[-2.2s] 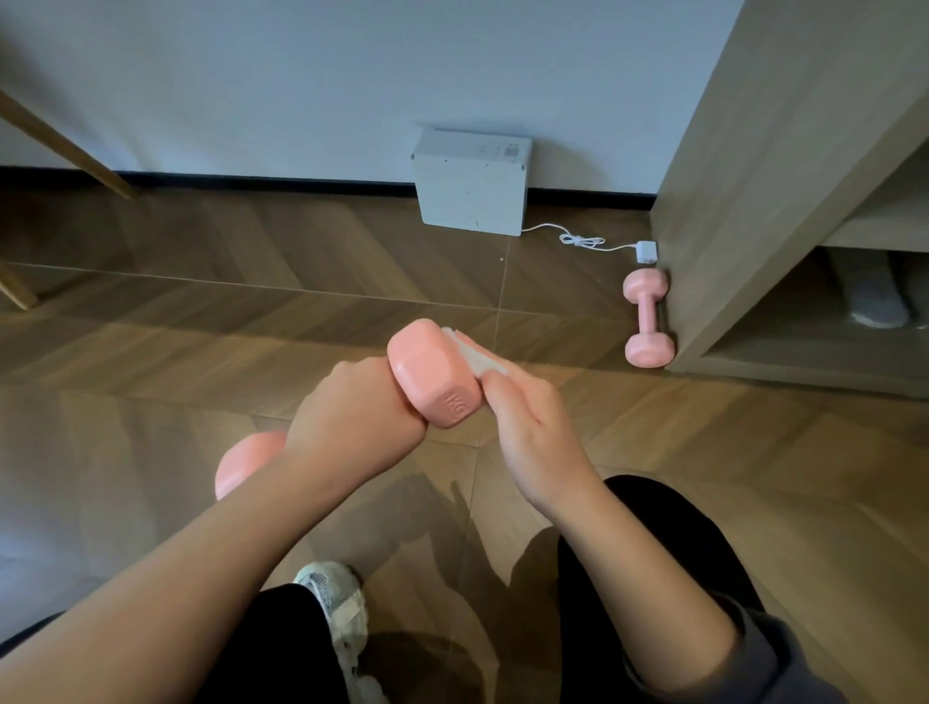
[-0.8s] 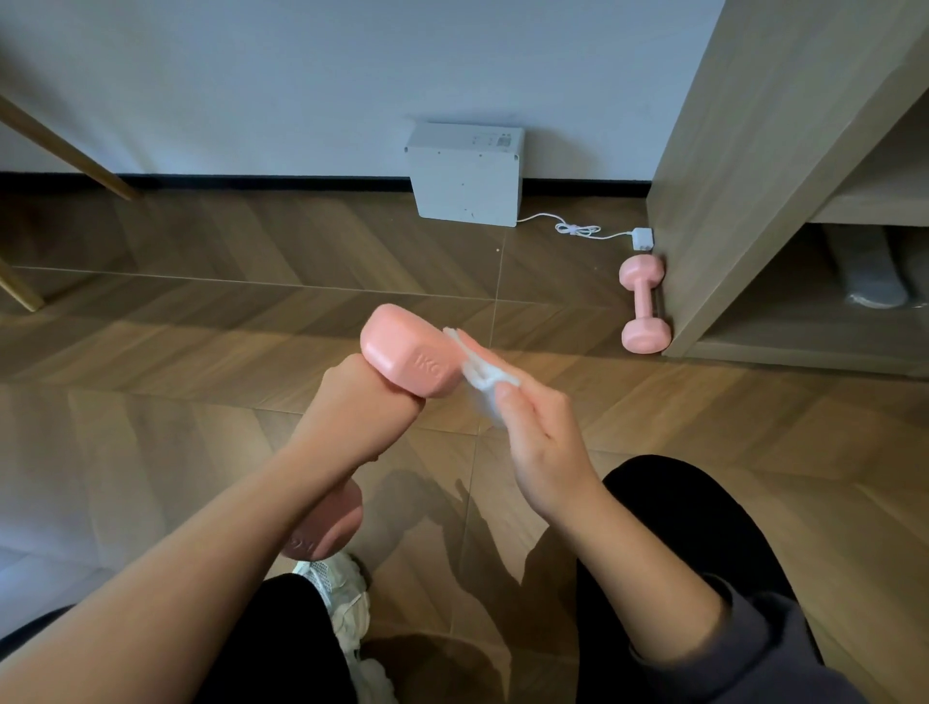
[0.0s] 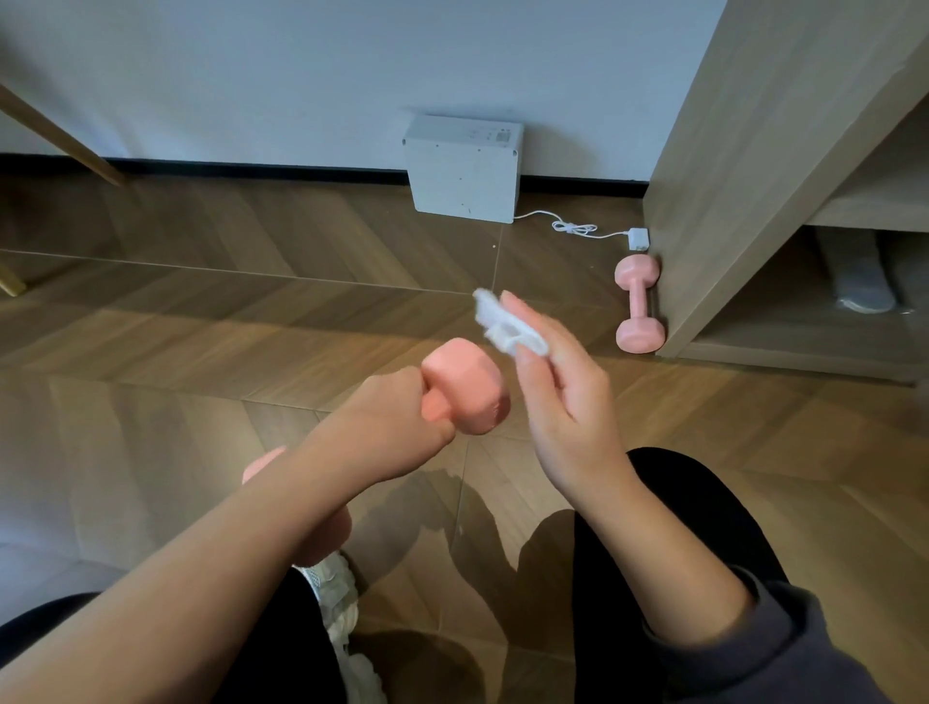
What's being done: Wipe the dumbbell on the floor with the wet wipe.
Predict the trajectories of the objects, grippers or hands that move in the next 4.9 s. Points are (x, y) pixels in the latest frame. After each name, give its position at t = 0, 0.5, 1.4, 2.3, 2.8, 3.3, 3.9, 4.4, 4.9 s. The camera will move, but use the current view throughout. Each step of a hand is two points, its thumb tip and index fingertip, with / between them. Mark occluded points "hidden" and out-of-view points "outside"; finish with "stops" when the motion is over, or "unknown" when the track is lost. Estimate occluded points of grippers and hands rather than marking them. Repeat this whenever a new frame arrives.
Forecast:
pink dumbbell: (382, 446) (384, 427) (397, 424) (471, 471) (424, 424) (419, 345) (310, 320) (343, 338) (350, 335)
white wet wipe: (507, 327) (486, 369) (506, 379) (502, 354) (510, 385) (533, 364) (462, 362) (462, 348) (445, 362)
left hand: (448, 414)/(429, 412) (460, 413)/(444, 409) (473, 416)/(457, 406) (509, 417)/(506, 418) (476, 428)/(473, 416) (442, 352)/(399, 379) (327, 262)/(298, 296) (370, 278)/(342, 309) (375, 276)/(350, 307)
right hand: (524, 346)/(498, 305) (509, 376)/(465, 346) (526, 373)/(473, 366) (521, 365)/(485, 331) (488, 462)/(475, 380) (466, 383)/(483, 368) (456, 349)/(428, 331) (483, 353)/(470, 344) (398, 463)/(418, 338)

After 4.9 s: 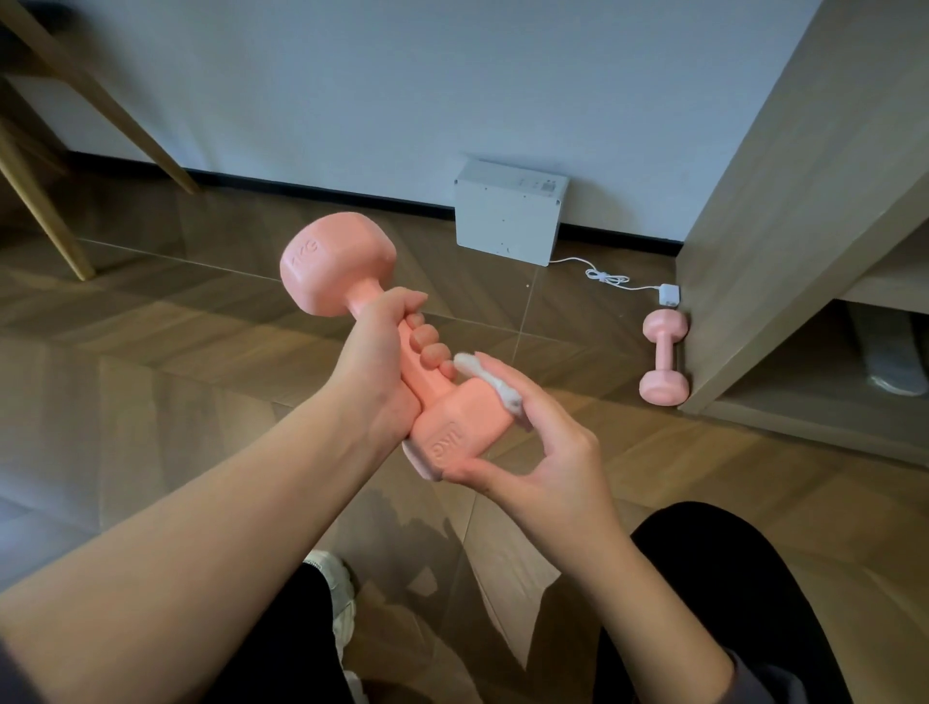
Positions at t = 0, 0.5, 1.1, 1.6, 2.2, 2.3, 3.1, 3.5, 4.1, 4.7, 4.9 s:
pink dumbbell: (402, 348) (400, 340) (395, 337) (423, 322) (389, 331) (390, 333) (415, 324) (398, 325) (400, 330) (391, 333) (413, 319)
white wet wipe: (489, 382) (488, 383) (484, 391) (536, 351) (511, 367) (507, 364) (531, 367) (532, 382) (515, 354) (488, 369) (521, 347)
left hand: (431, 299)/(407, 323) (433, 294)/(412, 318) (425, 282)/(410, 309) (437, 255)/(415, 289) (404, 278)/(385, 306) (406, 281)/(385, 307) (427, 258)/(407, 288) (412, 266)/(390, 297) (411, 274)/(394, 302) (402, 267)/(394, 296) (421, 262)/(413, 282)
right hand: (436, 468)/(467, 357) (445, 454)/(475, 349) (451, 447)/(487, 363) (485, 426)/(514, 339) (470, 419)/(491, 336) (469, 424)/(487, 339) (476, 421)/(505, 342) (484, 414)/(512, 339) (454, 423)/(484, 332) (436, 444)/(484, 343) (441, 437)/(501, 325)

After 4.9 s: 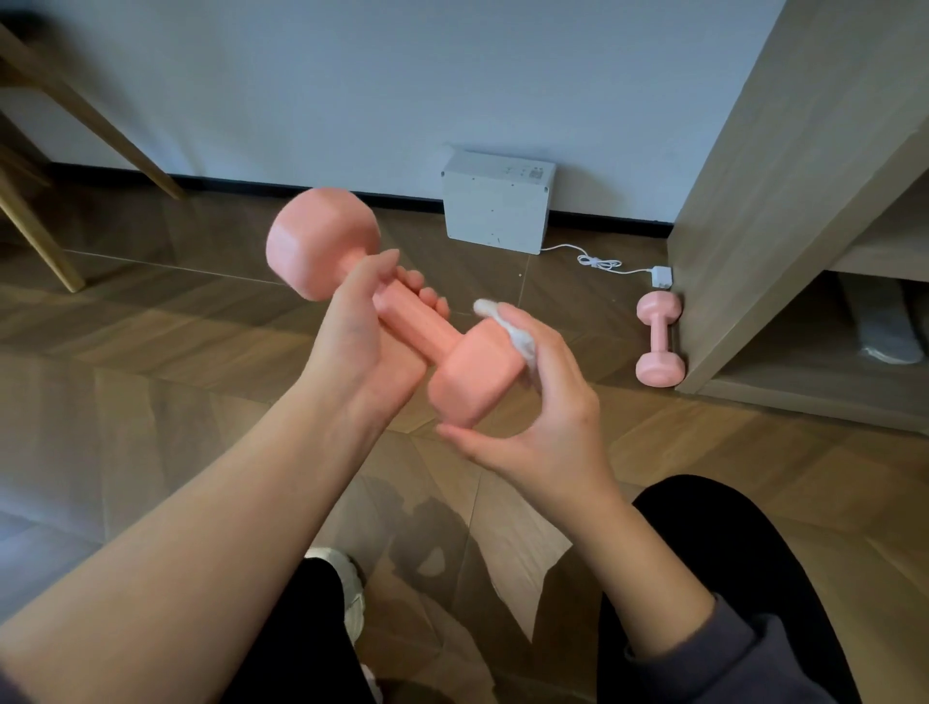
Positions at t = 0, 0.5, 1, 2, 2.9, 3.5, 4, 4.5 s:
pink dumbbell: (402, 309) (385, 317) (383, 326) (393, 319) (393, 316) (389, 319) (404, 301) (377, 307)
white wet wipe: (511, 331) (506, 353) (489, 361) (519, 343) (515, 332) (485, 358) (522, 324) (473, 358)
left hand: (408, 252)/(400, 272) (393, 257)/(374, 287) (395, 272)/(378, 297) (405, 260)/(386, 287) (403, 265)/(384, 287) (399, 265)/(383, 289) (410, 226)/(388, 261) (390, 238)/(366, 266)
right hand: (436, 424)/(489, 310) (448, 409)/(485, 315) (464, 404)/(481, 331) (470, 396)/(484, 321) (439, 422)/(497, 318) (440, 418)/(476, 324) (460, 405)/(488, 314) (459, 385)/(474, 338)

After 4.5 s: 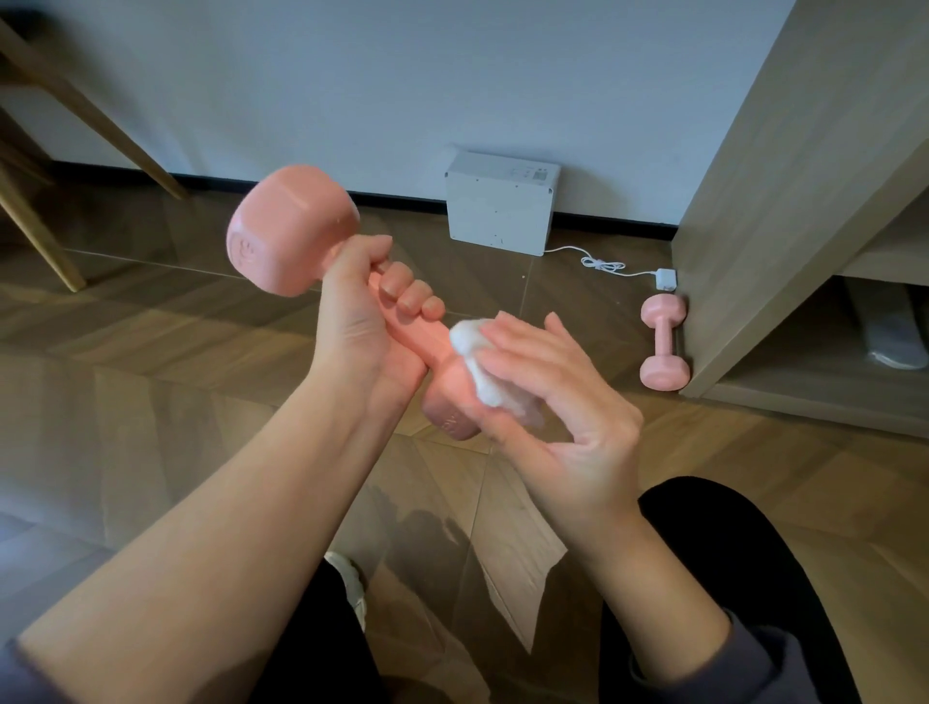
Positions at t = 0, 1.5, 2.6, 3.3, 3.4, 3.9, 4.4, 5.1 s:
pink dumbbell: (383, 312) (393, 318) (430, 329) (451, 318) (438, 336) (446, 347) (443, 357) (427, 351)
white wet wipe: (482, 366) (466, 382) (483, 387) (506, 396) (487, 411) (493, 414) (487, 419) (482, 420)
left hand: (397, 242)/(373, 271) (403, 250)/(391, 277) (473, 269)/(435, 302) (502, 277)/(480, 289) (488, 277)/(461, 300) (486, 286)/(467, 305) (484, 300)/(469, 316) (469, 283)/(453, 310)
right hand: (467, 394)/(484, 345) (449, 424)/(455, 374) (444, 490)/(459, 383) (466, 450)/(496, 398) (454, 460)/(484, 406) (451, 466)/(493, 407) (446, 473)/(485, 414) (456, 465)/(473, 409)

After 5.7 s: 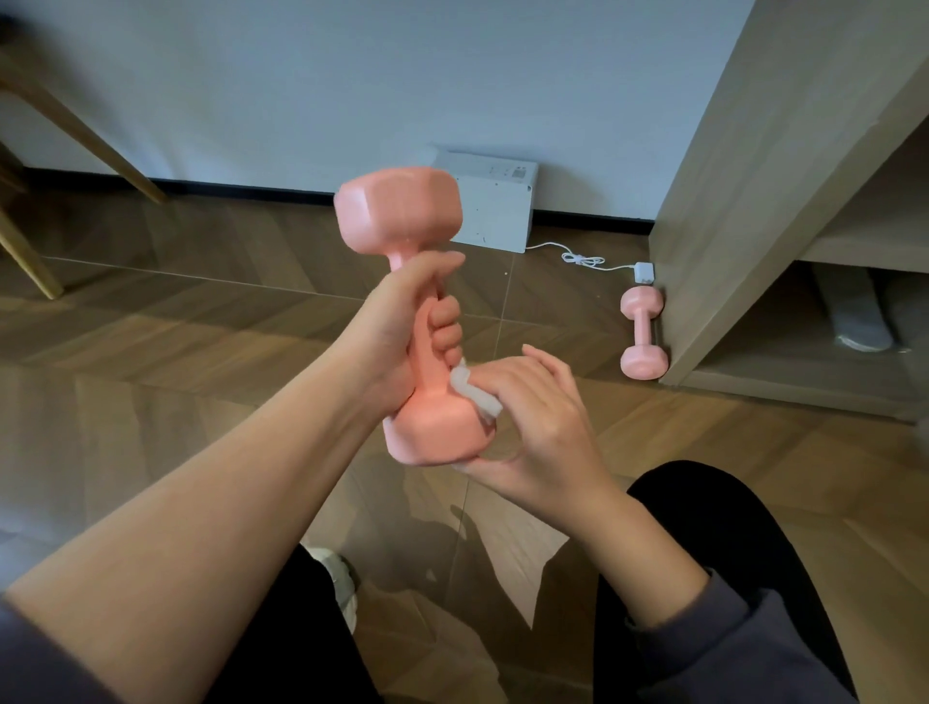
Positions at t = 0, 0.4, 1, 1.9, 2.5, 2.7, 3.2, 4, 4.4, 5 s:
pink dumbbell: (421, 325) (423, 333) (444, 326) (428, 325) (417, 354) (416, 380) (416, 393) (408, 393) (417, 394) (431, 390)
white wet wipe: (473, 390) (466, 392) (486, 385) (476, 391) (481, 432) (545, 356) (527, 329) (524, 308) (538, 317) (556, 332)
left hand: (465, 260)/(437, 293) (451, 265)/(437, 295) (483, 259)/(459, 291) (471, 252)/(449, 295) (461, 306)/(440, 320) (465, 340)/(447, 352) (466, 361)/(445, 385) (462, 364)/(438, 388) (471, 366)/(444, 387) (480, 364)/(458, 383)
right hand: (438, 443)/(459, 383) (428, 451)/(456, 390) (437, 446)/(465, 384) (438, 438)/(461, 382) (489, 435)/(476, 415) (576, 350)/(558, 343) (518, 367)/(515, 305) (545, 329)/(511, 280) (559, 328)/(518, 284) (585, 349)/(552, 295)

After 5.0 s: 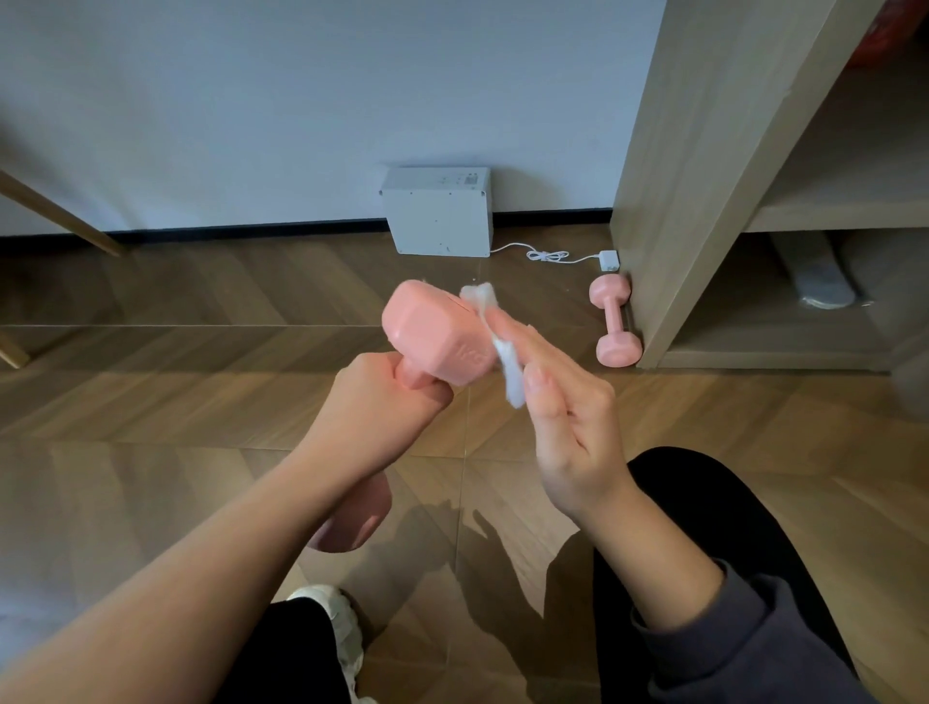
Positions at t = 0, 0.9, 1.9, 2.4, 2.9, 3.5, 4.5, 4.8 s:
pink dumbbell: (389, 418) (417, 411) (388, 417) (391, 402) (408, 299) (330, 327) (350, 313) (399, 321)
white wet wipe: (499, 345) (528, 317) (489, 338) (486, 358) (468, 359) (445, 361) (459, 332) (498, 356)
left hand: (436, 384)/(416, 406) (482, 388)/(443, 411) (441, 415)/(423, 422) (430, 397)/(415, 401) (423, 288)/(399, 304) (349, 270)/(322, 299) (370, 265)/(348, 299) (403, 252)/(402, 280)
right hand: (529, 359)/(491, 308) (558, 328)/(518, 301) (510, 362)/(477, 328) (460, 459)/(455, 349) (471, 360)/(452, 341) (461, 366)/(435, 330) (447, 361)/(434, 334) (438, 407)/(481, 297)

